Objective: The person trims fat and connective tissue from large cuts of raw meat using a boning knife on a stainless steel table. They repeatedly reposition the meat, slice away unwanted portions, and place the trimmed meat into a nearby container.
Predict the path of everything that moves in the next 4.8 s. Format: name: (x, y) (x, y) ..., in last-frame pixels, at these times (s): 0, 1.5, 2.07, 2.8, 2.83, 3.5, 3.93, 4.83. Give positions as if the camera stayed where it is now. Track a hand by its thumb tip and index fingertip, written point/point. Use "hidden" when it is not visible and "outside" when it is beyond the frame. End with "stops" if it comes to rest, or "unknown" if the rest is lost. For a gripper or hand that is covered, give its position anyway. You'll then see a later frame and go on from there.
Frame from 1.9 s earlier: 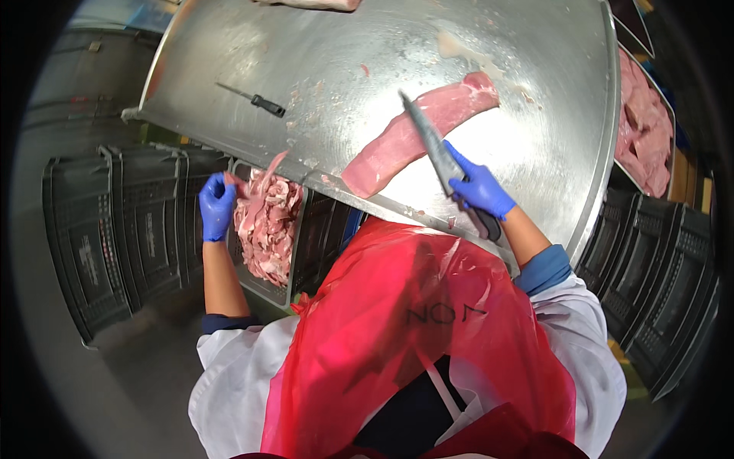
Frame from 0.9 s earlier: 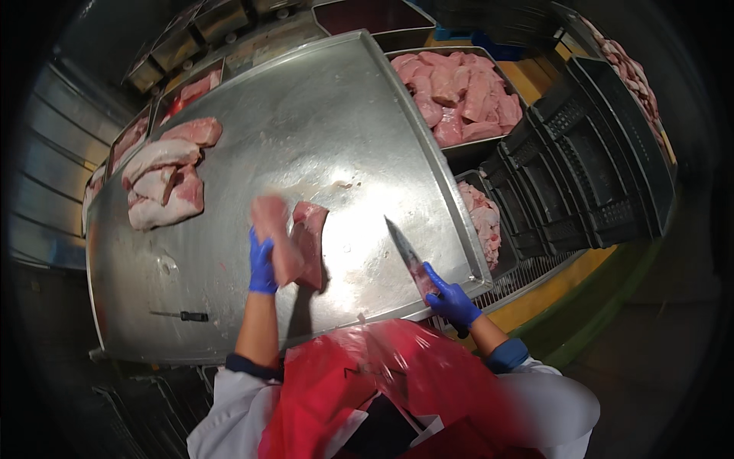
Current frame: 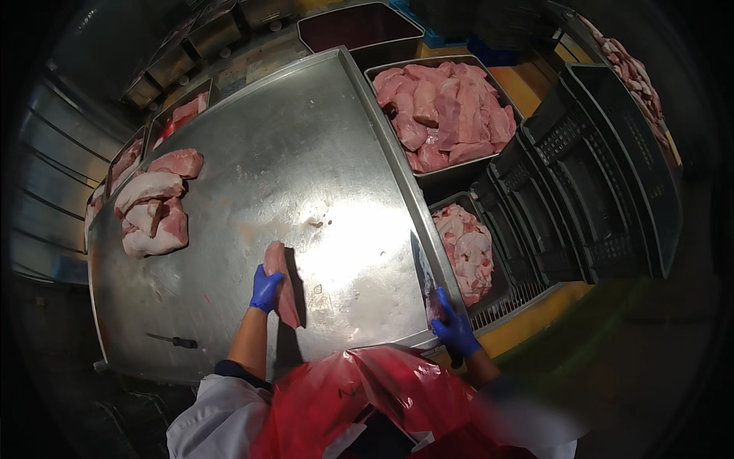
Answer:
black-handled knife: (432, 296) (351, 257) (348, 252) (335, 258) (335, 256) (295, 199) (287, 202) (305, 257)
long fat-capped pork loin: (157, 239) (159, 242) (199, 287) (244, 289) (249, 286) (265, 257) (263, 257) (272, 268)
left hand: (281, 274)/(274, 261) (181, 246)/(173, 218) (237, 315)/(234, 285) (227, 250)/(222, 241) (236, 250)/(224, 237) (272, 240)/(259, 215) (271, 238)/(257, 214) (277, 266)/(261, 241)
right hand: (435, 322)/(441, 289) (353, 275)/(357, 244) (348, 267)/(359, 238) (332, 274)/(340, 250) (332, 273)/(339, 248) (287, 196)/(293, 172) (279, 206)/(287, 179) (294, 253)/(297, 222)

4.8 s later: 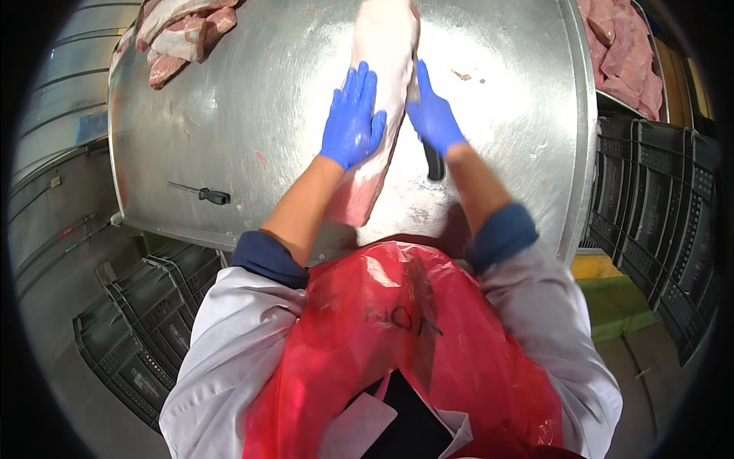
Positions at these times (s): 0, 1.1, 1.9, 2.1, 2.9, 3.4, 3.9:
black-handled knife: (422, 109) (513, 291) (364, 89) (362, 181) (368, 277) (406, 90) (375, 102)
long fat-capped pork loin: (375, 112) (356, 91) (359, 137) (359, 137) (359, 137) (359, 137) (350, 145)
long strip of meat: hidden hidden (280, 61) (274, 122) (174, 369) (256, 303) hidden
left hand: (381, 112)/(367, 70) (344, 81)/(352, 68) (267, 47)/(279, 41) (240, 70)/(259, 64) (120, 394)/(107, 371) (222, 308)/(206, 305) (338, 219)/(315, 188)
right hand: (410, 99)/(424, 60) (501, 316)/(528, 280) (362, 103)/(358, 59) (371, 185)/(337, 152) (385, 271)/(344, 246) (394, 95)/(384, 53) (372, 119)/(371, 72)

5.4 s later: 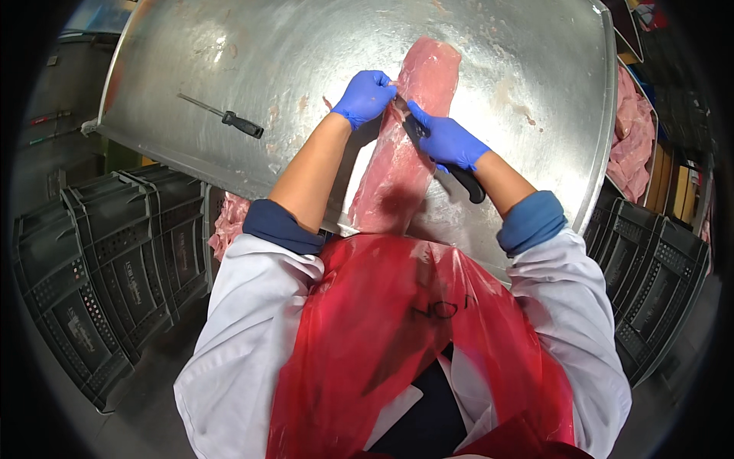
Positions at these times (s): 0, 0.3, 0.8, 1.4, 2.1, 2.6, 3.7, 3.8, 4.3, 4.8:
black-handled knife: (427, 143) (424, 158) (529, 169) (537, 160) (537, 126) (526, 151) (534, 119) (527, 125) (513, 193) (514, 183)
long fat-capped pork loin: (406, 140) (406, 140) (406, 140) (464, 131) (491, 176) stops
small meat scrap: (395, 92) (374, 104) (236, 198) hidden hidden hidden hidden hidden hidden hidden
small sinew scraps: hidden hidden hidden hidden hidden hidden (508, 97) (508, 98) (513, 99) (421, 87)
left hand: (397, 89)/(391, 95) (382, 83)/(379, 86) (247, 211)/(238, 209) (436, 142)/(440, 98) (443, 206)/(438, 167) (389, 148)/(375, 119) (505, 97)/(499, 100) (505, 95)/(501, 98) (520, 90)/(517, 92) (423, 65)/(428, 67)
right hand: (430, 149)/(418, 111) (433, 165)/(408, 127) (526, 194)/(531, 146) (532, 163)/(553, 143) (533, 127)/(543, 98) (523, 153)/(533, 123) (534, 122)/(551, 97) (526, 132)/(536, 103) (517, 192)/(518, 153) (513, 186)/(526, 149)

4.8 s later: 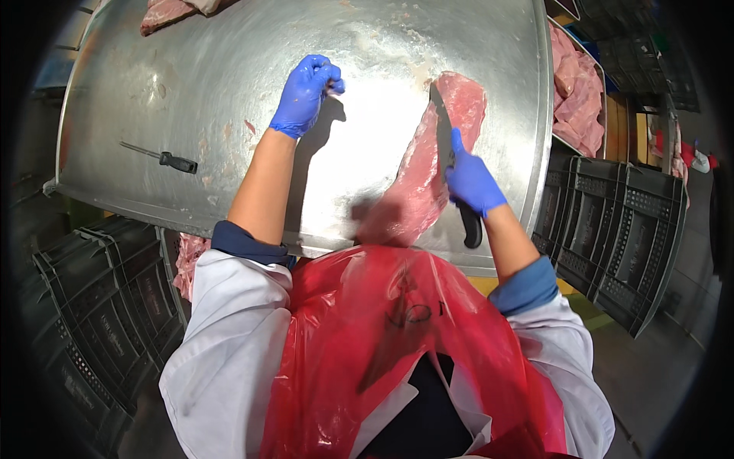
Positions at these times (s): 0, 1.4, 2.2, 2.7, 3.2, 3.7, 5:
black-handled knife: (452, 164) (431, 206) (489, 208) (517, 248) (530, 255) (509, 231) (503, 168)
long fat-capped pork loin: (428, 164) (428, 164) (428, 164) (402, 135) (465, 181) (437, 167) (417, 136)
small sinew scraps: (333, 88) (419, 122) (190, 292) hidden hidden hidden hidden
left hand: (331, 66)/(336, 67) (426, 106)/(428, 108) (193, 284)/(185, 280) (402, 144)/(376, 106) (457, 216)/(466, 200) (359, 207)/(341, 160) (404, 133)/(406, 117)
right hand: (450, 168)/(459, 127) (430, 203)/(434, 163) (486, 223)/(502, 187) (512, 251)/(533, 224) (521, 267)/(542, 248) (506, 234)/(527, 207) (492, 168)/(521, 165)

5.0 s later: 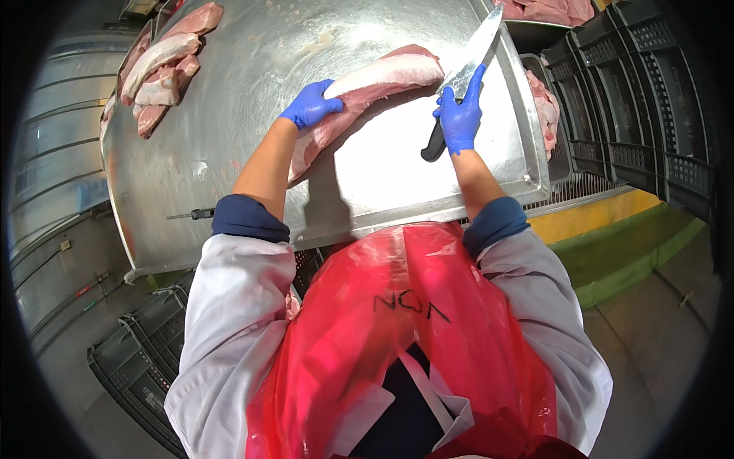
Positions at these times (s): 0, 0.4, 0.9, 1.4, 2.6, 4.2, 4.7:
black-handled knife: (461, 80) (442, 83) (418, 111) (432, 90) (441, 81) (382, 147) (344, 138)
long fat-capped pork loin: (353, 101) (349, 100) (349, 105) (358, 105) (351, 118) stops
long strip of fat: hidden hidden hidden hidden (395, 59) (347, 76) (302, 90)
left hand: (341, 105)/(344, 91) (344, 101)/(349, 92) (349, 103)/(351, 93) (357, 110)/(351, 94) (409, 68)/(403, 63) (331, 13)/(333, 22) (235, 32)/(243, 38)
right hand: (447, 88)/(482, 67) (425, 94)/(463, 72) (412, 114)/(443, 79) (415, 108)/(440, 74) (447, 104)/(450, 63) (394, 160)/(376, 122) (367, 150)/(344, 123)

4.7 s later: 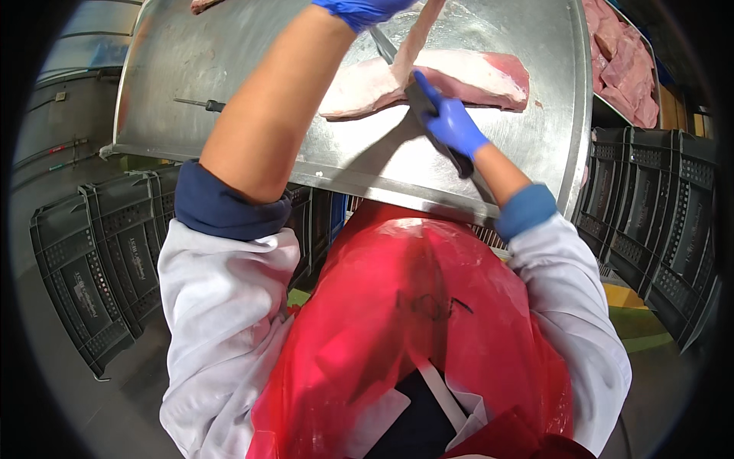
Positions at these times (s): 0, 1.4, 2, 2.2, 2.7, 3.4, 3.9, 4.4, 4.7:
black-handled knife: (420, 101) (394, 127) (358, 99) (359, 156) (534, 122) (511, 109) (569, 161) (500, 115) (499, 99)
long strip of fat: (419, 37) (364, 69) (356, 59) (406, 42) (598, 192) hidden hidden hidden hidden
left hand: outside (376, 25)/(380, 18) outside outside (425, 76)/(419, 45) (410, 100)/(417, 74) (513, 108)/(507, 92) (510, 73)/(496, 75) (510, 63)/(498, 61)
right hand: (434, 123)/(427, 88) (393, 118)/(391, 79) (352, 108)/(353, 76) (366, 164)/(353, 118) (523, 126)/(549, 110) (494, 121)/(524, 107) (553, 171)/(584, 158) (499, 124)/(516, 92) (497, 112)/(508, 80)

